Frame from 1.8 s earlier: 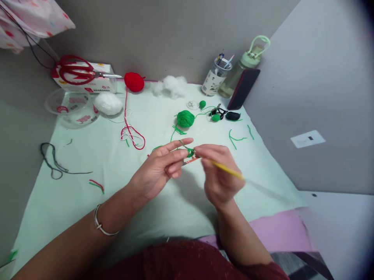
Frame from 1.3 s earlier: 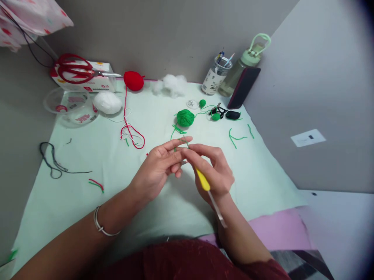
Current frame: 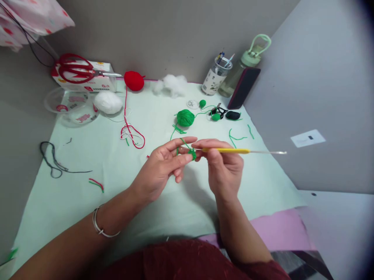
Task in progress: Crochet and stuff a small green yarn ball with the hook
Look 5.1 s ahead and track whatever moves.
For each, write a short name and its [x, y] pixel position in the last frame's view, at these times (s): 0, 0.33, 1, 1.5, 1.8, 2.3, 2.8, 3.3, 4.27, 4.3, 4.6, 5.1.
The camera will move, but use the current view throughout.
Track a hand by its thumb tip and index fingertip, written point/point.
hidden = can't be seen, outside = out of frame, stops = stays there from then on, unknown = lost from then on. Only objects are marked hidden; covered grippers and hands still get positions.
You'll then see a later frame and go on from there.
yellow-handled crochet hook: [229, 151] [209, 177] [235, 147] [232, 144] [236, 143] [233, 147] [244, 149] [242, 152] [236, 147] [236, 147] [236, 150] [234, 155]
green crochet piece on orange clip: [192, 155] [185, 159] [189, 154] [190, 155] [191, 156] [192, 154] [190, 154] stops
left hand: [196, 151]/[197, 138] [192, 147]/[194, 139] [194, 149]/[196, 139] [194, 149]/[195, 138] [197, 154]/[197, 141] [200, 155]/[197, 142] [194, 151]/[192, 140] [195, 151]/[193, 141] [197, 153]/[194, 140] [197, 154]/[194, 140] [194, 155]/[192, 137] [194, 150]/[187, 130]
right hand: [212, 148]/[202, 146] [195, 158]/[187, 152] [217, 144]/[208, 144] [218, 143]/[210, 145] [224, 140]/[214, 146] [216, 145]/[207, 146] [225, 145]/[218, 145] [222, 148]/[213, 148] [220, 144]/[212, 146] [220, 144]/[211, 146] [217, 147]/[210, 149] [213, 149]/[205, 148]

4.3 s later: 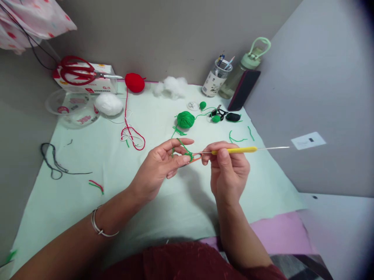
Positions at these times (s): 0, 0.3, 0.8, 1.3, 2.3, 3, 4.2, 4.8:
yellow-handled crochet hook: [236, 150] [235, 153] [233, 158] [233, 154] [231, 152] [227, 158] [234, 156] [227, 184]
left hand: [197, 156]/[193, 142] [194, 157]/[192, 139] [194, 153]/[187, 132] [193, 154]/[188, 137] [193, 150]/[186, 131] [195, 153]/[189, 136] [192, 153]/[188, 139] [190, 154]/[188, 140]
right hand: [219, 147]/[211, 149] [217, 150]/[210, 151] [213, 151]/[205, 150] [215, 149]/[207, 150] [216, 150]/[204, 152] [209, 153]/[199, 152] [216, 152]/[204, 150] [200, 165]/[190, 162]

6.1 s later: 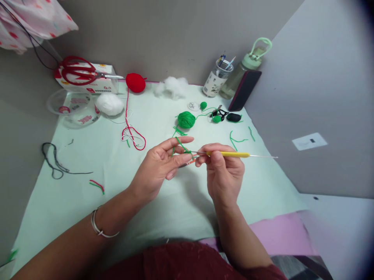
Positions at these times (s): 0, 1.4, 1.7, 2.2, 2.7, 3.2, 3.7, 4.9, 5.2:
yellow-handled crochet hook: [230, 154] [230, 151] [224, 161] [225, 155] [238, 153] [222, 186] [241, 161] [235, 148] [236, 170]
right hand: [214, 150]/[206, 149] [215, 148]/[206, 148] [200, 155]/[192, 150] [208, 150]/[200, 149] [220, 150]/[208, 151] [196, 167]/[189, 159] [220, 154]/[210, 151] [222, 146]/[209, 150] [210, 162]/[201, 155]

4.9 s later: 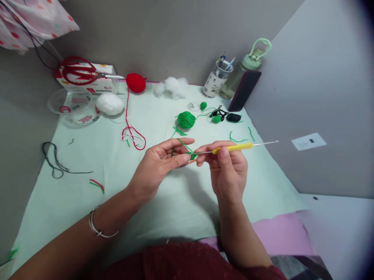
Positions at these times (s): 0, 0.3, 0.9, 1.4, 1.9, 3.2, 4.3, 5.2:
yellow-handled crochet hook: [234, 148] [235, 170] [227, 156] [231, 153] [237, 149] [229, 152] [235, 153] [231, 147]
right hand: [221, 146]/[209, 149] [210, 161]/[201, 155] [211, 152]/[200, 151] [213, 150]/[203, 149] [222, 148]/[209, 149] [211, 149]/[202, 147] [215, 150]/[204, 148] [218, 146]/[206, 148]

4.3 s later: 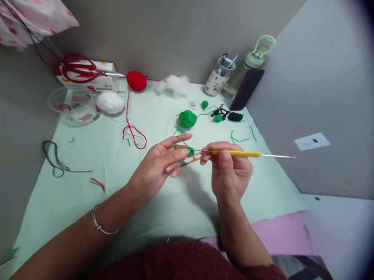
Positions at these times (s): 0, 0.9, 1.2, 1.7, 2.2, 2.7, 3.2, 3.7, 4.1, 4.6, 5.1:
yellow-handled crochet hook: [238, 153] [233, 147] [241, 157] [206, 186] [209, 179] [228, 156] [231, 155] [238, 162] [231, 167] [225, 173] [224, 175]
left hand: [194, 151]/[194, 138] [195, 153]/[194, 140] [196, 154]/[193, 139] [195, 152]/[195, 139] [195, 153]/[195, 140] [196, 153]/[195, 140] [196, 154]/[195, 140] [194, 153]/[193, 141] [199, 158]/[191, 135] [203, 160]/[193, 139] [196, 156]/[189, 134]
right hand: [217, 150]/[206, 148] [220, 146]/[208, 148] [221, 152]/[209, 150] [197, 162]/[190, 156] [195, 158]/[188, 152] [206, 153]/[197, 151] [212, 151]/[203, 150] [216, 155]/[206, 153] [206, 157]/[197, 155] [199, 158]/[193, 153] [200, 161]/[193, 154]

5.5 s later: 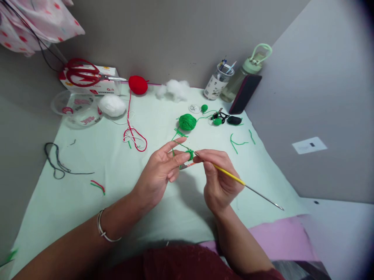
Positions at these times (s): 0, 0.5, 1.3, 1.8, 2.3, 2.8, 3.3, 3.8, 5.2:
yellow-handled crochet hook: [228, 174] [229, 186] [237, 155] [237, 152] [237, 176] [230, 162] [232, 156] [234, 160] [239, 160]
left hand: [195, 154]/[189, 140] [196, 156]/[187, 138] [196, 154]/[195, 143] [199, 157]/[195, 146] [196, 161]/[193, 144] [198, 161]/[195, 140] stops
right hand: [206, 162]/[199, 157] [202, 166]/[199, 159] [219, 152]/[211, 153] [223, 150]/[212, 152] [206, 166]/[197, 159] [211, 155]/[203, 153] [213, 152]/[205, 152] [214, 153]/[207, 151] [219, 156]/[208, 154]

